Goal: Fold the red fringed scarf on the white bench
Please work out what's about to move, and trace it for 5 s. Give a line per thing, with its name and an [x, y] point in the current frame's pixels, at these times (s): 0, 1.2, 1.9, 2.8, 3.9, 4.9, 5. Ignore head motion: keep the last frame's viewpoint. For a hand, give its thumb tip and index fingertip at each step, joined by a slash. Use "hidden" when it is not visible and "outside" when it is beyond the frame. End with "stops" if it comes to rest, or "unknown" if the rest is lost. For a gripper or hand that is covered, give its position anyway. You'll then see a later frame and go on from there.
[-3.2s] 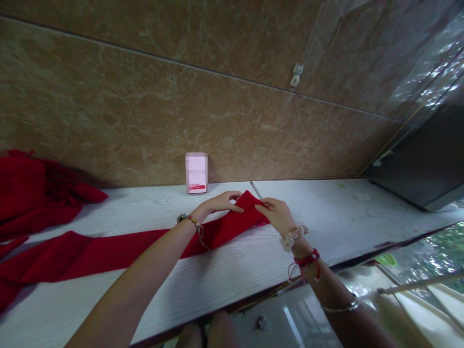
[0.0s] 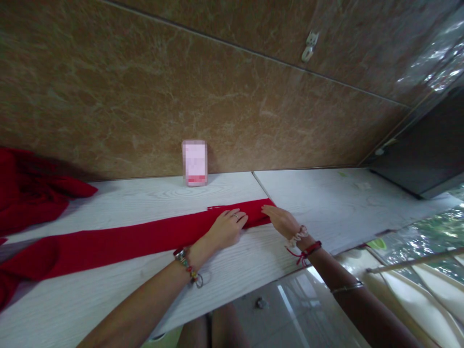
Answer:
red fringed scarf: [138, 239] [140, 240] [142, 240] [142, 239] [146, 239] [156, 235] [157, 234]
left hand: [240, 229]/[247, 219] [249, 244]/[254, 227] [249, 239]/[254, 227] [247, 238]/[251, 224] [250, 240]/[252, 223] [250, 242]/[253, 224] unknown
right hand: [271, 215]/[258, 212] [276, 210]/[271, 201] [268, 209]/[261, 198] [261, 213]/[254, 204] unknown

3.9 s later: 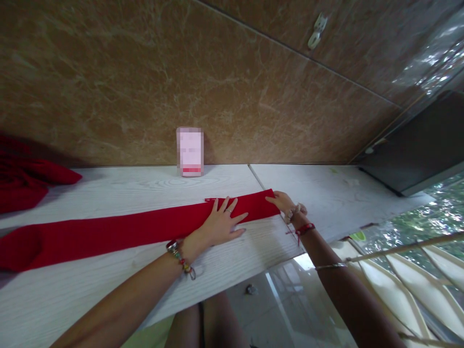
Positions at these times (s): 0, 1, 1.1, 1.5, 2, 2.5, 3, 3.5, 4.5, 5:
red fringed scarf: [138, 229] [149, 225] [149, 225] [148, 226] [150, 225] [144, 226] [115, 230] [122, 227] [126, 231] [135, 228]

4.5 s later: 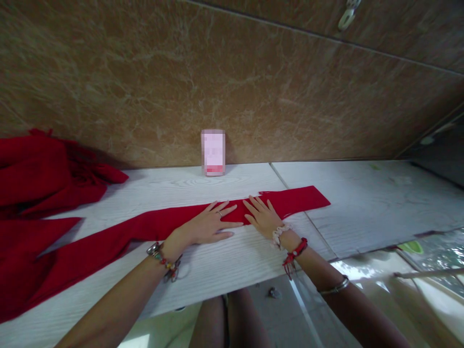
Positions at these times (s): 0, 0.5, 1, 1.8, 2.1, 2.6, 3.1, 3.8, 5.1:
red fringed scarf: [163, 222] [169, 221] [172, 221] [184, 225] [190, 220] [193, 220] [210, 218] [263, 184] [218, 219]
right hand: [247, 215]/[243, 201] [294, 199]/[290, 190] [304, 202]/[295, 190] [228, 225]/[227, 226] [225, 221]/[224, 223] [229, 217]/[222, 214] [241, 218]/[229, 212] [308, 170]/[303, 169] [332, 188]/[327, 185]

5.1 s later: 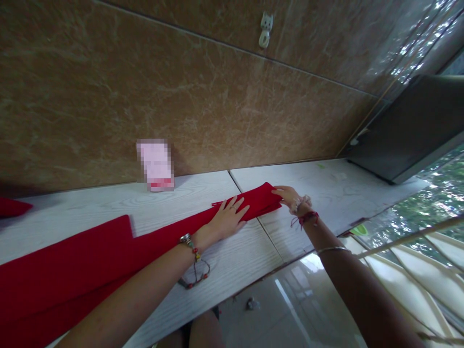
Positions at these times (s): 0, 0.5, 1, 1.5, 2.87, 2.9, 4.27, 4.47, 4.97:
red fringed scarf: [163, 242] [162, 243] [164, 240] [163, 241] [165, 242] [165, 242] [165, 241] [171, 238] [195, 222]
left hand: [245, 222]/[248, 207] [244, 224]/[251, 217] [244, 228]/[253, 220] [244, 229]/[253, 219] [244, 231]/[249, 216] [244, 231]/[249, 216] [125, 262]/[139, 235] [127, 263]/[142, 237] [85, 226]/[96, 206]
right hand: [280, 191]/[277, 189] [272, 196]/[271, 190] [267, 202]/[262, 193] [255, 203]/[249, 195] [259, 199]/[255, 191] [262, 198]/[257, 191] [206, 222]/[200, 211] [214, 220]/[206, 211] [237, 210]/[230, 202]

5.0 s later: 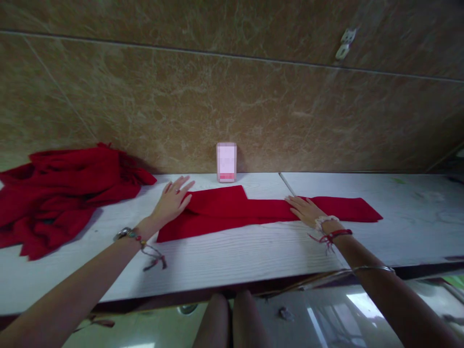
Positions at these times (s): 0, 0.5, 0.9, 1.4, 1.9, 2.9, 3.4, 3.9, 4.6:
red fringed scarf: [254, 211] [241, 209] [242, 210] [243, 211] [238, 215] [228, 219] [228, 220] [217, 218] [213, 216]
left hand: [190, 196]/[194, 185] [172, 191]/[179, 196] [193, 204]/[198, 190] [194, 200]/[199, 193] [161, 213]/[170, 206] [151, 219]/[155, 203] [192, 218]/[193, 203] unknown
right hand: [290, 209]/[282, 201] [252, 218]/[245, 206] [254, 215]/[248, 205] [254, 217]/[248, 205] [255, 217]/[247, 207] [263, 218]/[256, 207] [263, 218]/[256, 207] [265, 221]/[258, 213] [267, 218]/[257, 209]

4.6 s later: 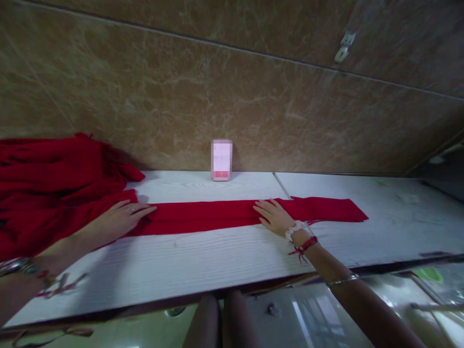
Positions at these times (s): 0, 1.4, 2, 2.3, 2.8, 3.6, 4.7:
red fringed scarf: [207, 216] [211, 220] [213, 220] [213, 221] [213, 220] [237, 216] [256, 217]
left hand: [137, 216]/[156, 211] [165, 233]/[178, 231] [179, 241]/[194, 231] [174, 232]/[193, 227] [169, 235]/[194, 231] [226, 223]/[235, 216] [244, 227]/[253, 218]
right hand: [262, 218]/[252, 209] [274, 219]/[259, 213] [267, 224]/[252, 217] [267, 221]/[252, 213] [269, 221]/[251, 217] [271, 217]/[267, 206] [339, 213]/[332, 204]

